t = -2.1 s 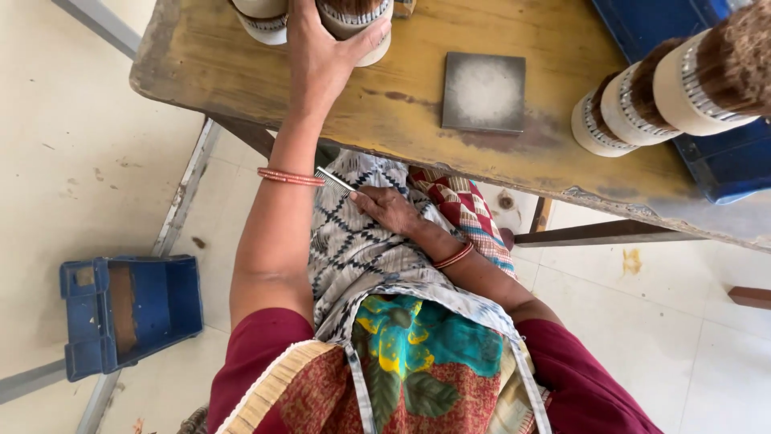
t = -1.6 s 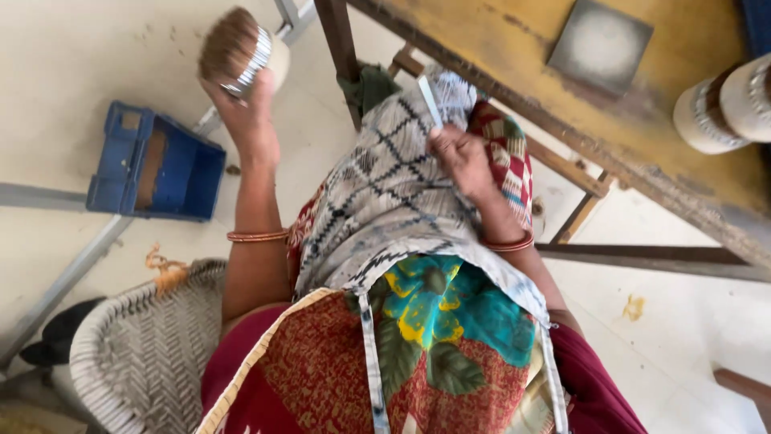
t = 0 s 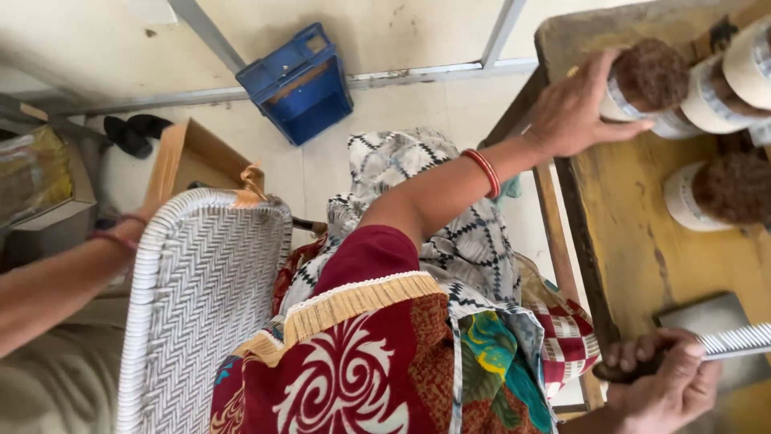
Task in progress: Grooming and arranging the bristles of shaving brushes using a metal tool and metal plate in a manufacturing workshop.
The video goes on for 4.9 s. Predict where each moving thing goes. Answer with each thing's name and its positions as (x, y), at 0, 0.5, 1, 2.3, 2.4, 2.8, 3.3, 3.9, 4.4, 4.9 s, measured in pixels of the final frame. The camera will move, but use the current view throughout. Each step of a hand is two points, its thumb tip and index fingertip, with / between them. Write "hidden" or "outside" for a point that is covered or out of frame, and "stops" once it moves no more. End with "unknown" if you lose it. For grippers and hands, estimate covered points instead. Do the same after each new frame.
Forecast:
metal comb: (729, 344) (739, 354) (531, 147) (437, 136) (436, 132) (466, 128) (440, 134) (448, 152) (504, 126) (439, 143)
round banded bundle of brown bristles: (642, 82) (658, 112) (473, 127) (427, 132) (427, 130) (423, 135) (408, 144) (388, 145) (436, 230) (392, 145)
left hand: (649, 129)/(624, 45) (655, 171)/(637, 84) (477, 156)/(470, 107) (428, 142)/(414, 117) (428, 142)/(414, 117) (426, 148)/(423, 123) (334, 171)/(344, 163) (267, 178)/(261, 178) (267, 192)/(262, 190) (279, 181)/(271, 180)
right hand: (692, 352)/(653, 347) (727, 375)/(670, 363) (535, 187)/(548, 157) (450, 154)/(463, 158) (448, 152)/(460, 157) (477, 150)/(484, 157) (452, 155)/(468, 156) (462, 165)/(476, 171) (493, 139)/(496, 145) (454, 161)/(470, 160)

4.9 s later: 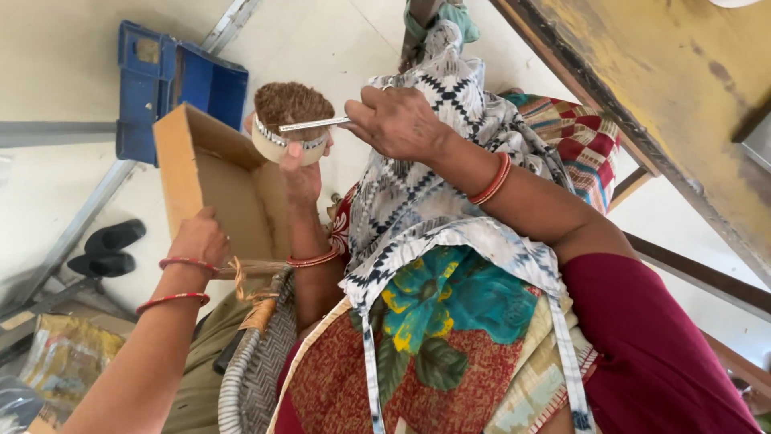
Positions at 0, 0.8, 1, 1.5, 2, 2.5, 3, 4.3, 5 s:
metal comb: (314, 123) (323, 123) (322, 123) (319, 81) (312, 124) (309, 111) (344, 79) (325, 120) (335, 100)
round banded bundle of brown bristles: (292, 122) (286, 112) (298, 120) (286, 117) (284, 119) (280, 119) (283, 113) (304, 129) (287, 137)
left hand: (217, 246)/(210, 250) (213, 249)/(204, 254) (206, 242)/(198, 248) (211, 248)/(199, 254) (213, 247)/(202, 251) (209, 245)/(205, 249) (215, 253)/(215, 247) (305, 154)/(303, 110) (283, 164)/(294, 114)
right hand: (344, 130)/(362, 116) (351, 121)/(369, 112) (347, 131)/(364, 116) (339, 117)/(352, 118) (339, 130)/(356, 113) (332, 121)/(350, 107) (364, 95)/(383, 94) (349, 127)/(368, 114) (365, 107)/(380, 110)

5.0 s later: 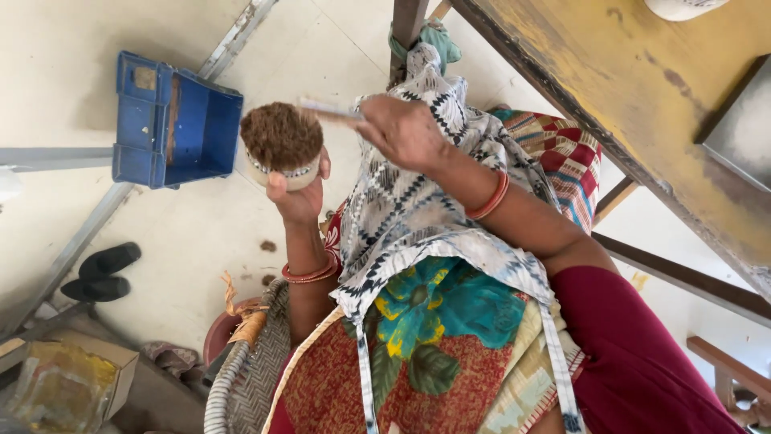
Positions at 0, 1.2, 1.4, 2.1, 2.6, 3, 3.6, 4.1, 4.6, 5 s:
metal comb: (330, 111) (474, 94) (481, 101) (504, 127) hidden hidden hidden hidden (515, 135) (507, 118)
round banded bundle of brown bristles: (283, 145) (500, 129) (727, 158) outside outside outside outside outside hidden hidden
round banded bundle of brown bristles: (684, 8) (684, 8) (684, 8) (684, 8) (684, 8) (684, 8) (684, 8) (684, 8) (684, 8) outside
left hand: (280, 172)/(291, 124) (479, 170)/(439, 80) (614, 195)/(645, 79) (705, 86)/(736, 73) (691, 91)/(715, 87) (704, 163)/outside (683, 154)/(759, 33) (700, 142)/outside outside (648, 4)/outside
right hand: (358, 116)/(373, 119) (470, 126)/(469, 147) (489, 152)/(481, 154) (503, 130)/(491, 154) (502, 129)/(492, 153) (502, 132)/(492, 156) (513, 127)/(499, 153) (514, 122)/(499, 148) (517, 130)/(498, 158) (509, 134)/(495, 158)

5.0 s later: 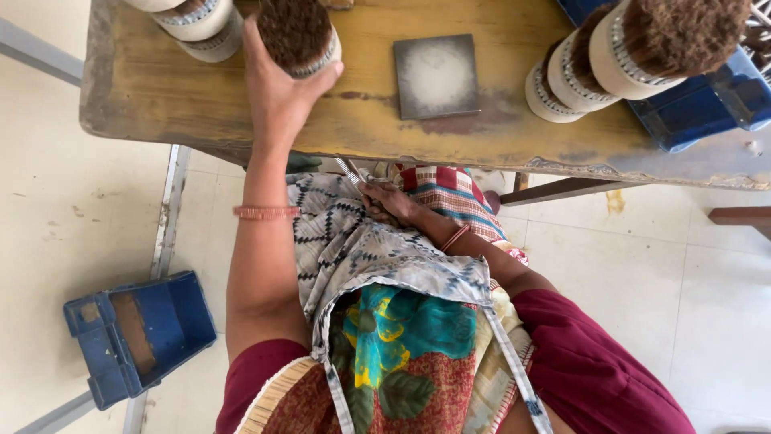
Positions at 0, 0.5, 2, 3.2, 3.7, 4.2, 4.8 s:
metal comb: (352, 175) (220, 217) (204, 275) (199, 215) (200, 281) (181, 262) (197, 291)
round banded bundle of brown bristles: (299, 36) (192, 265) (171, 301) (206, 298) (167, 302) (156, 314) (163, 315)
left hand: (331, 72)/(248, 18) (217, 274)/(188, 252) (201, 306)/(175, 300) (215, 319)/(188, 294) (190, 308)/(170, 303) (191, 315)/(166, 308) (186, 318)/(165, 314)
right hand: (361, 184)/(369, 205) (251, 220)/(261, 213) (224, 262)/(237, 250) (219, 237)/(236, 230) (220, 273)/(229, 257) (208, 261)/(227, 254) (215, 286)/(226, 269)

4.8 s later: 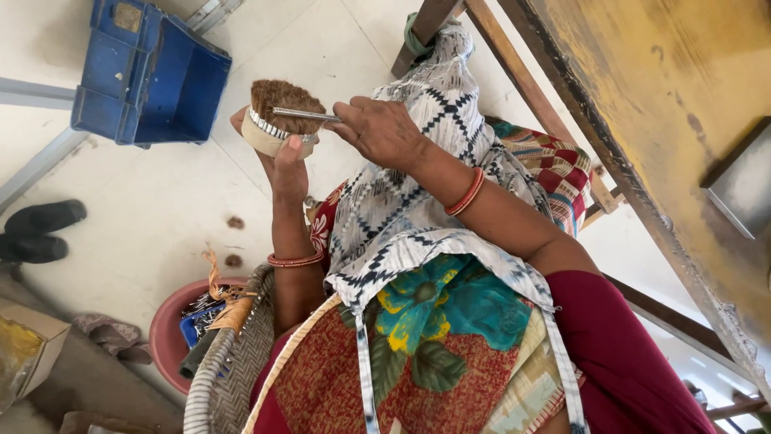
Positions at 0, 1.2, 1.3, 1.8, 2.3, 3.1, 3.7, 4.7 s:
metal comb: (306, 115) (345, 35) (333, 72) (307, 122) (302, 106) (311, 125) (311, 116) (314, 128)
round banded bundle of brown bristles: (283, 118) (355, 156) (296, 123) (280, 124) (283, 122) (284, 122) (286, 122) (290, 127)
left hand: (294, 139)/(257, 105) (353, 191)/(324, 121) (308, 146)/(271, 102) (290, 145)/(252, 108) (299, 144)/(259, 111) (295, 147)/(256, 107) (300, 144)/(262, 107) (288, 148)/(269, 106)
right hand: (329, 127)/(348, 119) (361, 74)/(371, 84) (358, 91)/(371, 100) (330, 131)/(342, 118) (325, 121)/(336, 112) (336, 135)/(352, 123) (331, 129)/(342, 117) (339, 135)/(356, 126)

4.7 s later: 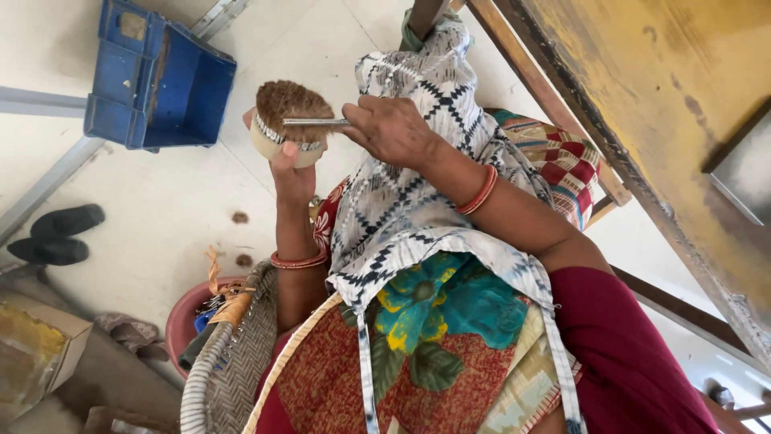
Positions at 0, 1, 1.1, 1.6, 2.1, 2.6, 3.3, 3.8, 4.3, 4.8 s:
metal comb: (316, 122) (321, 124) (314, 122) (346, 33) (325, 127) (311, 82) (328, 128) (316, 111) (383, 25) hidden
round banded bundle of brown bristles: (292, 122) (294, 117) (288, 119) (332, 116) (291, 120) (306, 135) (292, 117) (284, 117) (382, 155) (676, 172)
left hand: (289, 142)/(270, 101) (292, 145)/(284, 104) (292, 146)/(273, 100) (346, 185)/(341, 111) (287, 150)/(285, 107) (333, 180)/(313, 117) (293, 152)/(289, 106) (297, 145)/(272, 103) (392, 217)/(379, 126) (638, 229)/(677, 119)
right hand: (340, 129)/(358, 120) (346, 133)/(363, 123) (341, 131)/(355, 118) (364, 64)/(380, 72) (351, 133)/(371, 123) (350, 90)/(362, 96) (351, 136)/(369, 124) (336, 124)/(349, 111) (386, 60)/(396, 90) (507, 168)/(497, 186)

